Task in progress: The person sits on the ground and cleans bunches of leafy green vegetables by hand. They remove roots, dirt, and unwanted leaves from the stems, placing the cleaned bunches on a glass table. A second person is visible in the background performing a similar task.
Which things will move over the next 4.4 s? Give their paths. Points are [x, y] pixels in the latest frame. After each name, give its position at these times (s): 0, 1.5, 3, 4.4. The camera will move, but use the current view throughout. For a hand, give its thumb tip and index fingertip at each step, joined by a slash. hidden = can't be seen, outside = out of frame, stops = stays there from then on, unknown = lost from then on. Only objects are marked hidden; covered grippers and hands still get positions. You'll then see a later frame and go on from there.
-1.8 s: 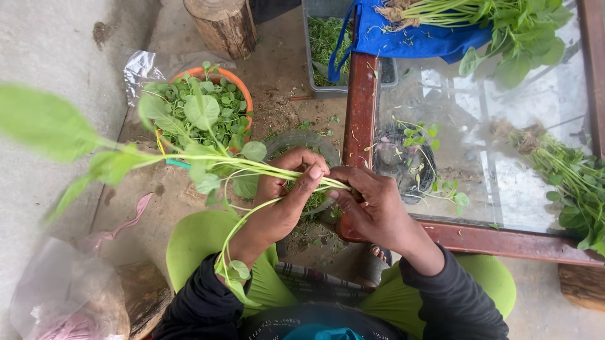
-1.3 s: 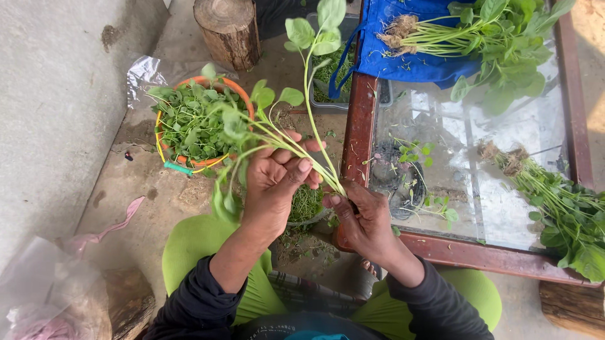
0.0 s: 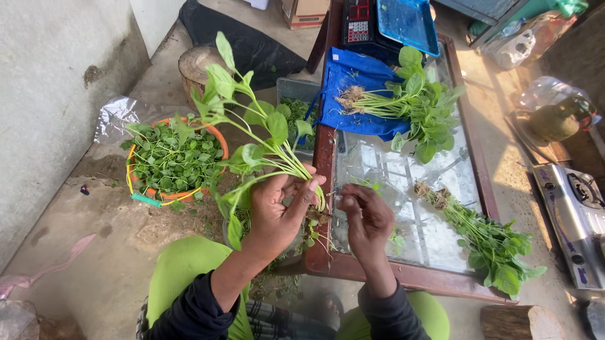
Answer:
small bunch of long-stemmed greens: [269, 146] [357, 200] [367, 207] [381, 218]
left hand: [314, 185]/[313, 171] [342, 238]/[343, 229] [351, 243]/[357, 242] [349, 238]/[365, 217]
right hand: [340, 198]/[340, 186] [378, 228]/[386, 216] [374, 218]/[392, 216] [415, 212]/[425, 205]

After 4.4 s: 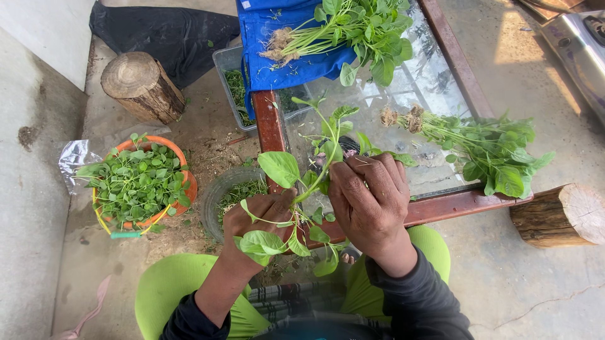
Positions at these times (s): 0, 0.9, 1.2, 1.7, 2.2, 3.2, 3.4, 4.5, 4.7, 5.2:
small bunch of long-stemmed greens: [307, 189] [274, 178] [258, 168] [283, 171] [277, 175] [270, 164] [271, 164] [307, 183] [306, 184] [307, 179]
left hand: [294, 216]/[295, 192] [271, 218]/[282, 215] [264, 216]/[283, 221] [281, 209]/[294, 213] [283, 211]/[291, 206] [274, 204]/[275, 190] [271, 201]/[269, 187] [291, 218]/[293, 199] [291, 219]/[290, 200] [291, 224]/[287, 190]
right hand: [337, 170]/[335, 162] [385, 140]/[388, 143] [308, 191]/[305, 174] [291, 211]/[282, 190] [309, 185]/[307, 179] [275, 183]/[261, 187] [265, 201]/[262, 194] [331, 173]/[329, 153] [330, 172]/[328, 159] [329, 182]/[329, 174]

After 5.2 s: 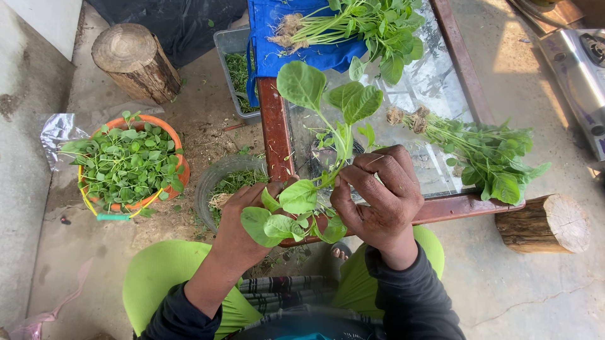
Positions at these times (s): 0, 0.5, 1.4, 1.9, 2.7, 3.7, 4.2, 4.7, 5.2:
small bunch of long-stemmed greens: [317, 175] [315, 183] [186, 144] [186, 141] [170, 135] [169, 133] [183, 123] stops
left hand: [295, 220]/[294, 184] [291, 210]/[294, 185] [214, 166]/[220, 154] [214, 154]/[224, 152] [210, 149]/[207, 147] [204, 147]/[203, 145] [205, 133]/[204, 132] stops
right hand: [341, 179]/[344, 171] [367, 169]/[369, 163] [266, 209]/[255, 202] [261, 199]/[255, 207] [234, 170]/[230, 165] [240, 202]/[233, 201] [232, 178]/[229, 184] [226, 178]/[227, 178] [222, 175]/[220, 168]

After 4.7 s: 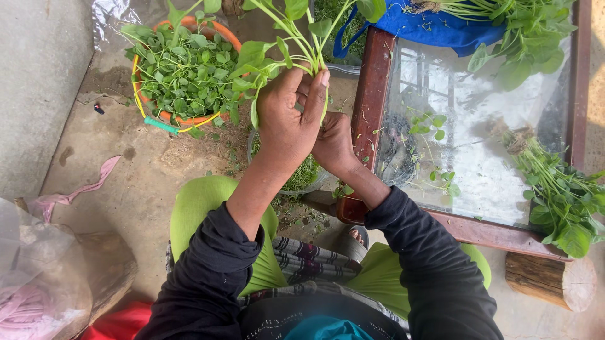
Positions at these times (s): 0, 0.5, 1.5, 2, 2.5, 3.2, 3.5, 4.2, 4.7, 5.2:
small bunch of long-stemmed greens: [298, 47] [294, 50] [271, 67] [265, 66] [262, 59] [381, 73] hidden hidden hidden hidden
handful of small leafy sprigs: [425, 125] [425, 125] [425, 125] [425, 125] [425, 125] [425, 125] [425, 125] [425, 125] [425, 125] [413, 113]
left hand: [326, 74]/[324, 67] [322, 78]/[321, 70] [309, 83]/[307, 72] [308, 87]/[304, 79] [292, 71]/[301, 67] [346, 125]/[344, 105] [353, 113]/[348, 86] [366, 116]/[366, 90] [396, 167]/[400, 148] [358, 111]/[357, 118]
right hand: [299, 130]/[300, 130] [295, 125]/[296, 117] [351, 153]/[328, 146] [346, 141]/[341, 154] [325, 159]/[333, 127] [360, 99]/[355, 92] unknown

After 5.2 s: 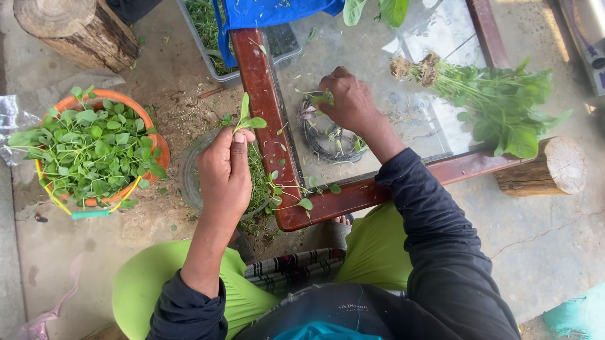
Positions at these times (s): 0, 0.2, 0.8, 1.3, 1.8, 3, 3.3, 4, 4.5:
handful of small leafy sprigs: [321, 97] [322, 94] [303, 132] [277, 115] [281, 124] [70, 129] hidden hidden hidden
small thin green sprig: [277, 189] [277, 189] hidden hidden hidden [278, 184] [278, 167] [283, 182] [283, 188]
left hand: [244, 133]/[251, 138] [246, 131]/[253, 125] [303, 152]/[300, 166] [278, 131]/[281, 145] [282, 136]/[292, 149] [97, 137]/[75, 124] [257, 181]/[259, 166] [276, 203]/[277, 198] [271, 201]/[270, 199]
right hand: [321, 105]/[323, 90] [323, 97]/[323, 93] [318, 154]/[310, 148] [364, 138]/[368, 121] [337, 143]/[337, 138] [278, 184]/[272, 180] [294, 170]/[287, 163] [298, 190]/[288, 174] [294, 195]/[280, 179]

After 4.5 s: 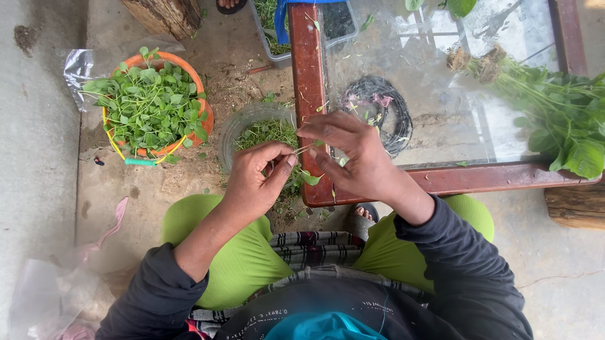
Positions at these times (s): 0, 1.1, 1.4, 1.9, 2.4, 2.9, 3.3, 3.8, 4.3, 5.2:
leafy bunch with muddy roots: [546, 99] [546, 99] [546, 99] [546, 99] [546, 99] [556, 80] [535, 87] [542, 88] [539, 91] outside
purple tray piled with greens: hidden [577, 93] [577, 93] [577, 93] [577, 93] [577, 93] [577, 93] [511, 63] [483, 56] [458, 58]
left hand: [294, 159]/[294, 159] [216, 154]/[215, 149] [230, 146]/[227, 143] [214, 153]/[217, 137] [262, 121]/[264, 109] [292, 148]/[296, 133] [276, 148]/[276, 135] [322, 64]/[317, 46] [304, 52]/[309, 33] [290, 48]/[292, 26]
right hand: [317, 154]/[305, 135] [143, 85]/[130, 63] [164, 80]/[125, 53] [280, 176]/[275, 157] [459, 205]/[462, 192] [537, 92]/[549, 64] [522, 92]/[525, 91] [516, 67]/[532, 39] [518, 70]/[513, 72] outside

